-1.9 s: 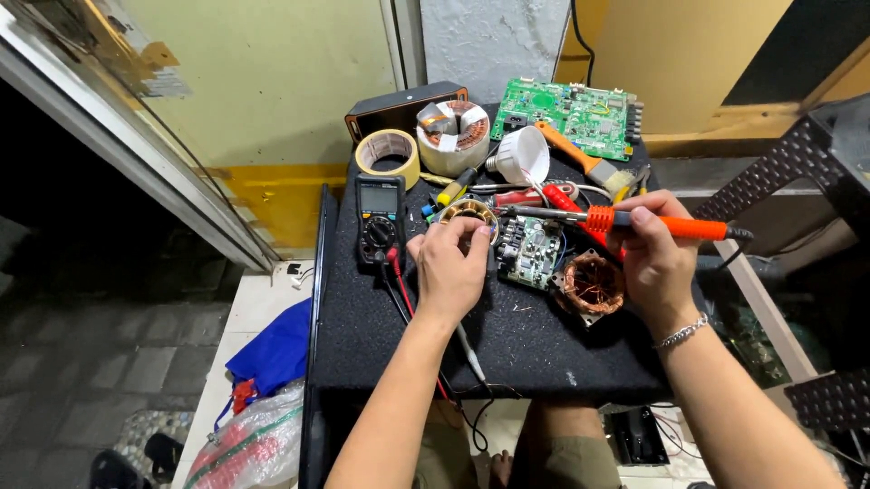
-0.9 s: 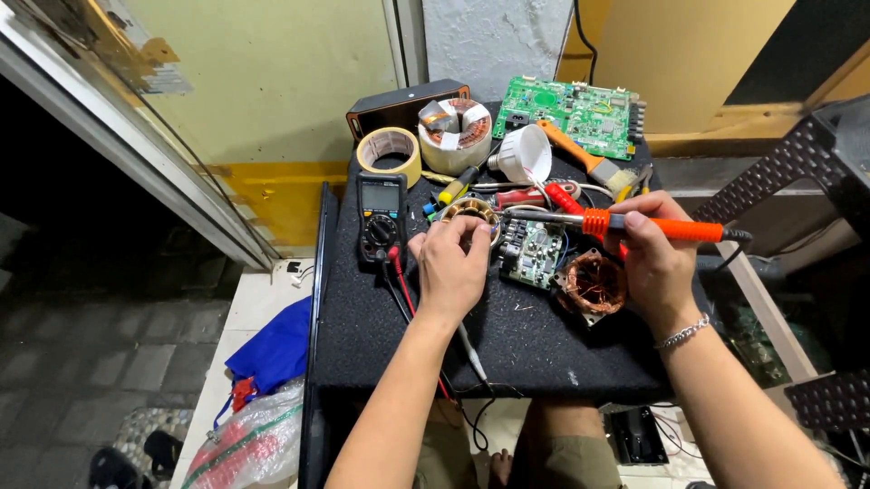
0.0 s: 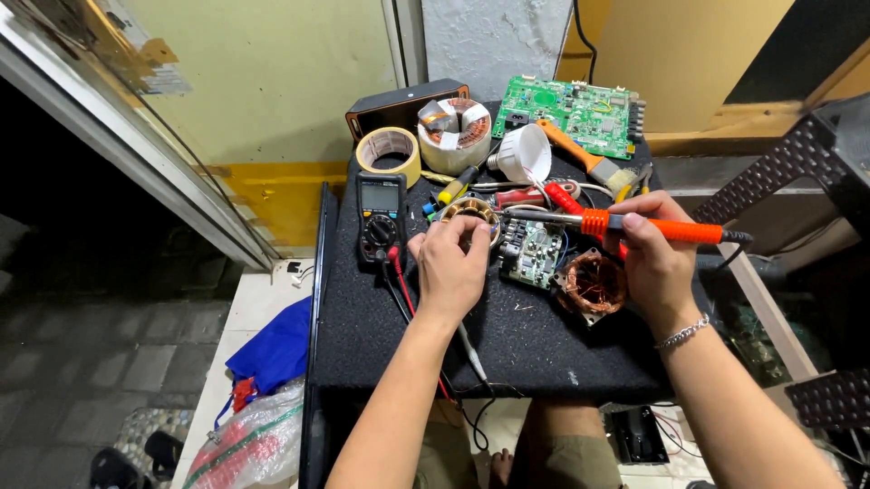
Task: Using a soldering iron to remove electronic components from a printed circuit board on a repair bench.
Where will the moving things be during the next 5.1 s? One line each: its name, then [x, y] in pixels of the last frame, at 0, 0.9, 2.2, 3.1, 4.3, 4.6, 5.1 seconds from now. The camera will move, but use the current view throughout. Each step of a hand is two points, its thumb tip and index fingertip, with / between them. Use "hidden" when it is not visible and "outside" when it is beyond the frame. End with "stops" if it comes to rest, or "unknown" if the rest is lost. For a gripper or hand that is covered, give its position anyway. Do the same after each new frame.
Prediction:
orange soldering iron: [610, 221] [618, 216] [734, 188] [712, 191] [709, 191] [710, 191] [732, 190]
blue solder wire spool with yellow label: hidden hidden hidden [481, 272] [490, 289] [480, 292] [581, 295]
left hand: [486, 229]/[487, 231] [487, 230]/[487, 232] [498, 247]/[486, 225] [506, 269]/[490, 261] [514, 288]/[497, 275] [488, 302]/[478, 267] [591, 268]/[593, 260]
right hand: [627, 219]/[616, 209] [637, 212]/[624, 204] [734, 176]/[743, 164] [706, 175]/[714, 162] [703, 172]/[712, 162] [706, 173]/[712, 161] [717, 203]/[714, 173]

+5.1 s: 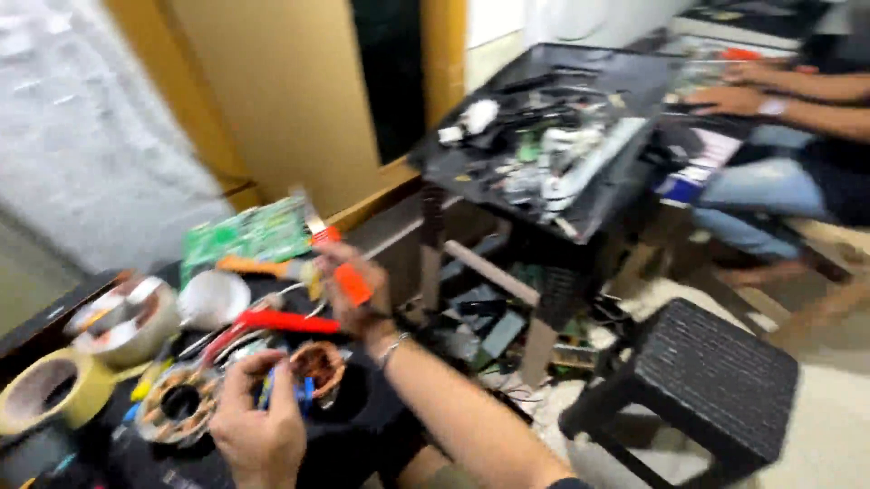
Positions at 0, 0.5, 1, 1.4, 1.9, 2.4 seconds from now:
orange soldering iron: [333, 253] [301, 272] [298, 274] [313, 260] [361, 245] [363, 248]
blue solder wire spool with yellow label: [285, 390] [292, 334] [292, 329] [295, 324] [206, 422] outside
left hand: [278, 365]/[276, 358] [286, 312]/[280, 301] [289, 313]/[281, 306] [303, 310]/[289, 301] [203, 405]/[181, 402] [133, 475]/[121, 481]
right hand: [327, 267]/[317, 248] [299, 292]/[285, 274] [299, 297]/[284, 276] [306, 278]/[299, 255] [347, 237]/[349, 225] [348, 238]/[352, 227]

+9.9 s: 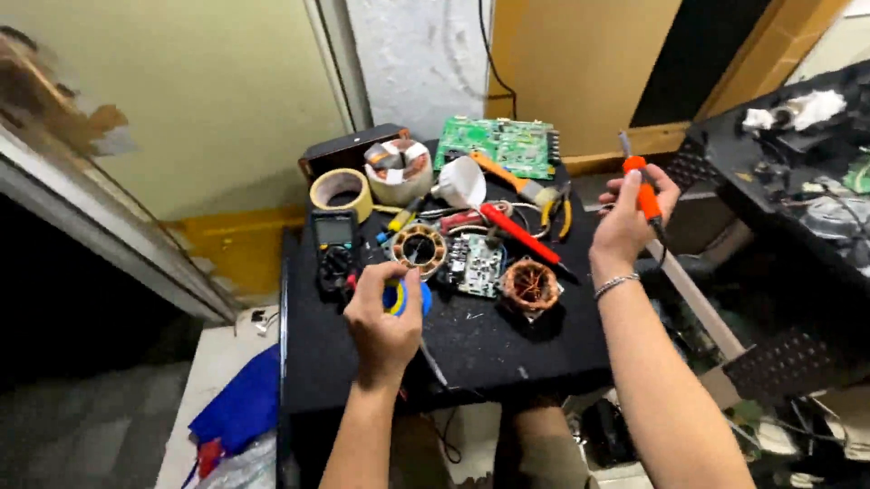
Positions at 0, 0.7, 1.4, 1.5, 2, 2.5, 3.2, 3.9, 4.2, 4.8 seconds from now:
orange soldering iron: [640, 183] [549, 207] [515, 192] [511, 194] [507, 199] stops
left hand: [411, 271]/[406, 273] [419, 286]/[416, 290] stops
right hand: [639, 173]/[648, 170] [566, 189]/[554, 195] [517, 166]/[516, 181] [512, 168]/[510, 184] [506, 171]/[502, 187] stops

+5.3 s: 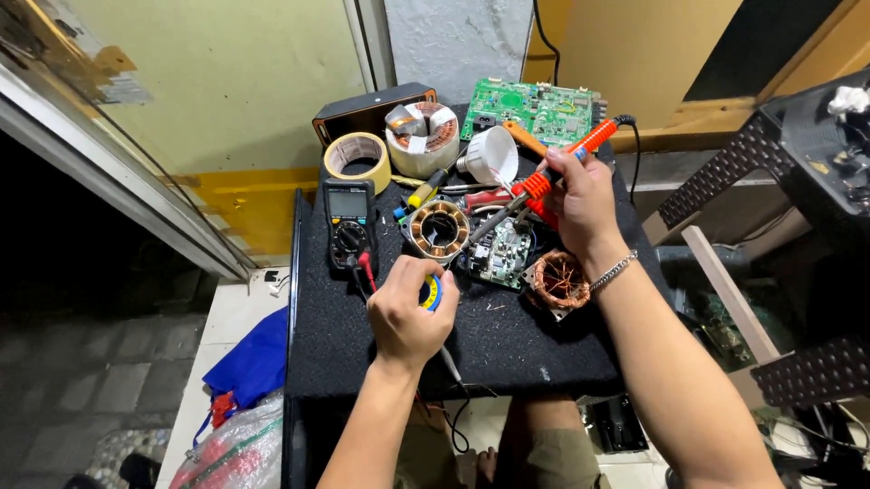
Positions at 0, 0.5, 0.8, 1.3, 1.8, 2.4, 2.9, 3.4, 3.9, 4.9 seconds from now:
orange soldering iron: [544, 181] [544, 180] [543, 181] [543, 181] [544, 181] [548, 181] [602, 154] [605, 156] [606, 153] [624, 145]
blue solder wire spool with yellow label: [430, 292] [429, 292] [430, 293] [432, 290] [434, 289] [434, 296] [644, 403] outside outside outside
left hand: [443, 273]/[440, 278] [443, 273]/[440, 277] [444, 273]/[441, 278] [446, 273]/[441, 277] [448, 271]/[445, 276] [452, 269]/[447, 272] [560, 319]/[558, 322] outside outside outside
right hand: [546, 148]/[538, 167] [547, 149]/[539, 169] [547, 151]/[539, 169] [546, 150]/[538, 168] [547, 150]/[539, 169] [553, 154]/[554, 164] [633, 136]/[616, 152] [636, 141]/[620, 155] [633, 141]/[621, 155] [650, 138]/[638, 143]

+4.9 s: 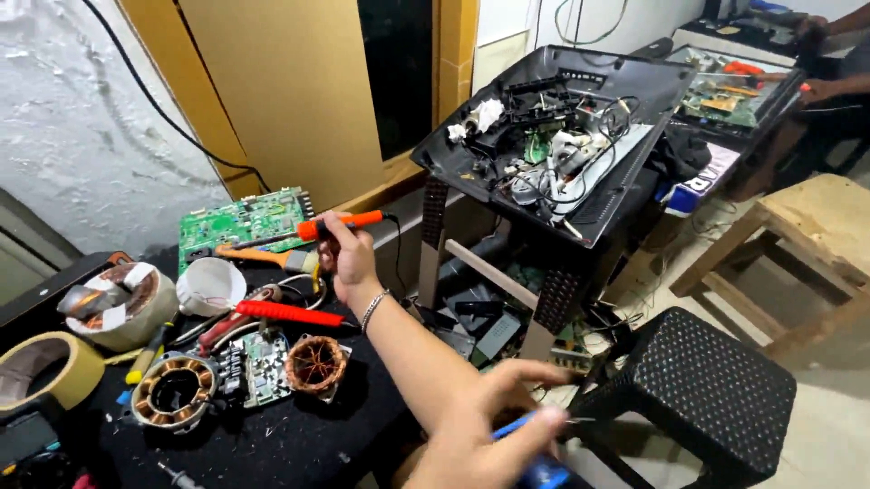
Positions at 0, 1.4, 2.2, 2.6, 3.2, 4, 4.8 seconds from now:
orange soldering iron: [310, 230] [264, 285] [258, 300] stops
blue solder wire spool with yellow label: [531, 450] [174, 467] [178, 469] [179, 468] [181, 466] [181, 466] [174, 467]
left hand: [564, 412]/[571, 381] [171, 434]/[170, 443] [174, 436]/[172, 445] [178, 435]/[174, 444] [181, 433]/[177, 442] [182, 432]/[178, 441] [171, 434]/[171, 443]
right hand: [325, 217]/[322, 223] [263, 258]/[266, 269] [247, 271]/[251, 288] stops

